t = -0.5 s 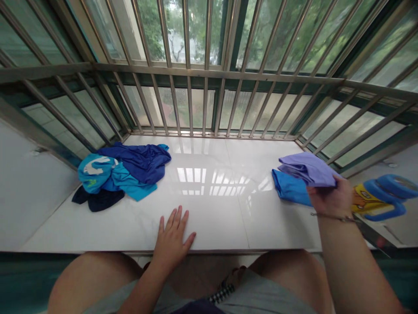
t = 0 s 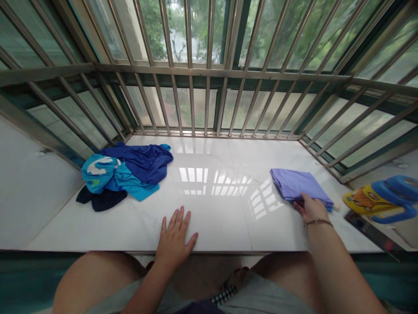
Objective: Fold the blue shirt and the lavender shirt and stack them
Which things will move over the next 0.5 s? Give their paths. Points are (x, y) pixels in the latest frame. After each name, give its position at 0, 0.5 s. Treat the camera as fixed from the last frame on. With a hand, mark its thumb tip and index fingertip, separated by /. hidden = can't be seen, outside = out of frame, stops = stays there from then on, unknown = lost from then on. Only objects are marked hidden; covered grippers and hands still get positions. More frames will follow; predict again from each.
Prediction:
right hand: (300, 192)/(306, 195) (259, 224)/(259, 220)

